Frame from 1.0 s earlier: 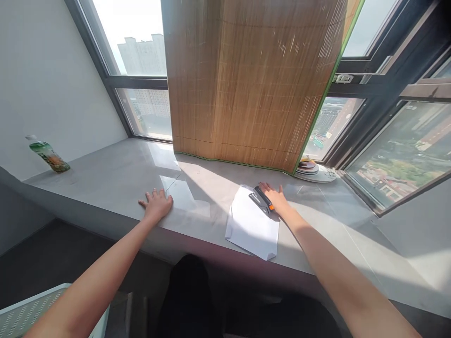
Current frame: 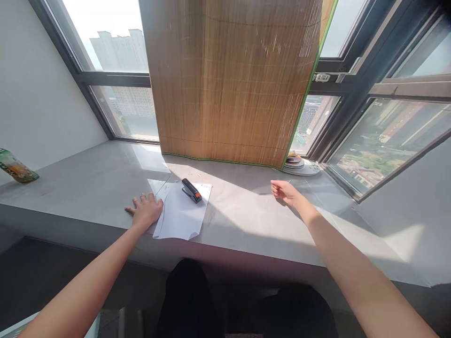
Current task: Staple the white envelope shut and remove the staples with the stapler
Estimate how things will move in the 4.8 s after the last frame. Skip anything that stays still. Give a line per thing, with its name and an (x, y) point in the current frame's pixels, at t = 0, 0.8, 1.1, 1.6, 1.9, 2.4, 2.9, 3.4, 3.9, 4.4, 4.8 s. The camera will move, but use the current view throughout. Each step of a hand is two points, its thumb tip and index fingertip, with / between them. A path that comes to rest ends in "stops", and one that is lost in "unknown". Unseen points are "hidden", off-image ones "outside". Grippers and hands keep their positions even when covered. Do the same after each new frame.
white paper envelope: (182, 211) (187, 212) (189, 212) (240, 220) stops
black stapler with orange button: (192, 191) (195, 191) (196, 190) (242, 196) (244, 196) (245, 199) (246, 198) (246, 198) (246, 198) (245, 197) (244, 194)
right hand: (268, 181)/(278, 189) (299, 189)/(305, 199) (298, 189)/(303, 199) (296, 189)/(301, 200) (262, 194)/(265, 196) (249, 202)/(244, 196) (262, 199)/(253, 194) (260, 201)/(251, 193) (261, 202)/(249, 194) (256, 198)/(247, 193) (248, 199)/(243, 192)

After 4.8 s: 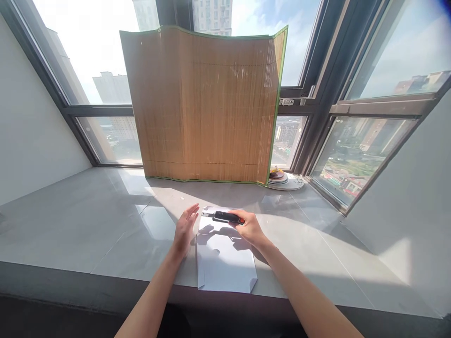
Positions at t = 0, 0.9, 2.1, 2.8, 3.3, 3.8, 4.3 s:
left hand: (195, 213)/(199, 207) (198, 214)/(201, 210) (201, 218)/(187, 233) (201, 218)/(187, 232) (192, 209)/(185, 219) (182, 203)/(187, 202) (187, 199)/(190, 200)
right hand: (230, 224)/(225, 216) (231, 221)/(228, 212) (265, 202)/(263, 204) (262, 199)/(262, 200) (263, 200)/(261, 202) (254, 194)/(251, 196) (225, 227)/(226, 224)

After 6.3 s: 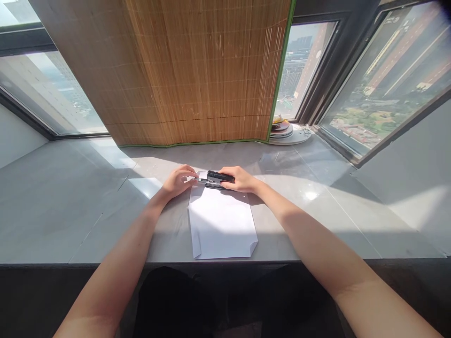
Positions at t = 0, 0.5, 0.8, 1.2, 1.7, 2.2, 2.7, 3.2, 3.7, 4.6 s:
black stapler with orange button: (221, 180) (215, 189) (218, 186) (258, 160) (252, 166) (248, 170) (247, 170) (246, 168) (246, 168) (251, 161)
left hand: (199, 180)/(199, 179) (208, 198)/(205, 184) (206, 189)/(205, 176) (199, 176)/(197, 176) (195, 171)/(192, 172) stops
right hand: (222, 184)/(216, 180) (213, 192)/(207, 189) (216, 189)/(211, 183) (256, 161)/(251, 151) (246, 164)/(242, 161) (236, 164)/(240, 171) (233, 157)/(242, 169) (233, 160)/(241, 172) (234, 162)/(242, 173) (239, 161)/(246, 161)

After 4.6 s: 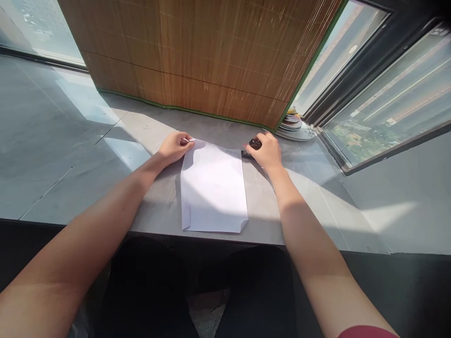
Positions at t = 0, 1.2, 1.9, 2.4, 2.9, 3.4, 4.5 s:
white paper envelope: (214, 187) (214, 194) (264, 194) (266, 193) (266, 193) (266, 193) (235, 188)
black stapler with orange button: (254, 147) (212, 161) (265, 167) (270, 172) (270, 172) (270, 172) (240, 166)
left hand: (194, 145)/(192, 147) (191, 138)/(191, 142) (193, 140)/(189, 145) (191, 139)/(188, 145) (190, 140)/(189, 146) (190, 141)/(187, 147) (106, 163)/(93, 153)
right hand: (245, 144)/(251, 146) (212, 165)/(215, 167) (259, 166)/(262, 167) (303, 141)/(301, 158) (286, 148)/(290, 159) (282, 150)/(282, 158) (236, 153)/(232, 150)

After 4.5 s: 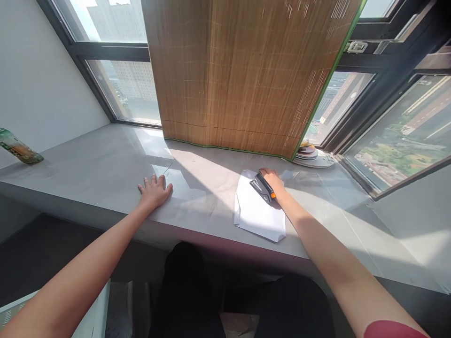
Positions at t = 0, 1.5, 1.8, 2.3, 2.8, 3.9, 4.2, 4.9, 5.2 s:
white paper envelope: (260, 207) (198, 195) (198, 195) (198, 195) (198, 195) (241, 206) stops
black stapler with orange button: (264, 188) (201, 178) (201, 178) (201, 178) (199, 178) (241, 185) stops
left hand: (171, 183)/(163, 177) (171, 184)/(164, 177) (171, 184)/(163, 178) (170, 185)/(164, 179) (201, 198)/(191, 186) (253, 213)/(234, 195) (254, 213)/(235, 195) (221, 154)/(229, 163) (227, 154)/(230, 166)
right hand: (259, 177)/(256, 175) (269, 172)/(267, 174) (269, 172)/(267, 173) (268, 173)/(267, 174) (268, 175)/(266, 176) (244, 187)/(237, 177) (244, 187)/(238, 178) (258, 182)/(260, 176) (259, 184)/(260, 177)

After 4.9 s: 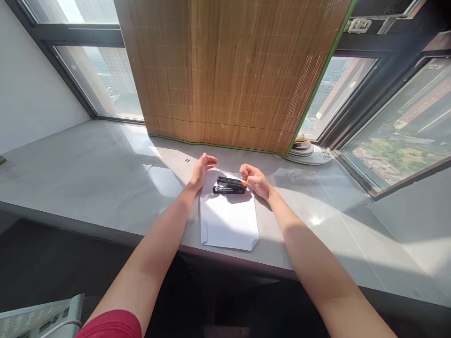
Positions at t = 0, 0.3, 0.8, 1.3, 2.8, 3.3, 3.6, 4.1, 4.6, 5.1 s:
black stapler with orange button: (230, 185) (231, 185) (231, 185) (231, 184) (230, 185) (230, 182) (235, 166) (233, 166) (239, 172) (229, 188)
left hand: (206, 152)/(215, 162) (212, 152)/(217, 165) (213, 152)/(218, 165) (213, 151)/(218, 165) (208, 153)/(214, 162) (202, 148)/(210, 155) (212, 149)/(221, 158) (219, 157)/(221, 163) (216, 156)/(220, 157) (224, 164)/(230, 166)
right hand: (247, 183)/(249, 176) (247, 185)/(249, 177) (248, 186)/(250, 177) (248, 186)/(250, 177) (240, 184)/(240, 179) (230, 187)/(227, 181) (239, 172)/(231, 166) (238, 171)/(227, 167) (236, 179)/(238, 174) (231, 194)/(229, 186)

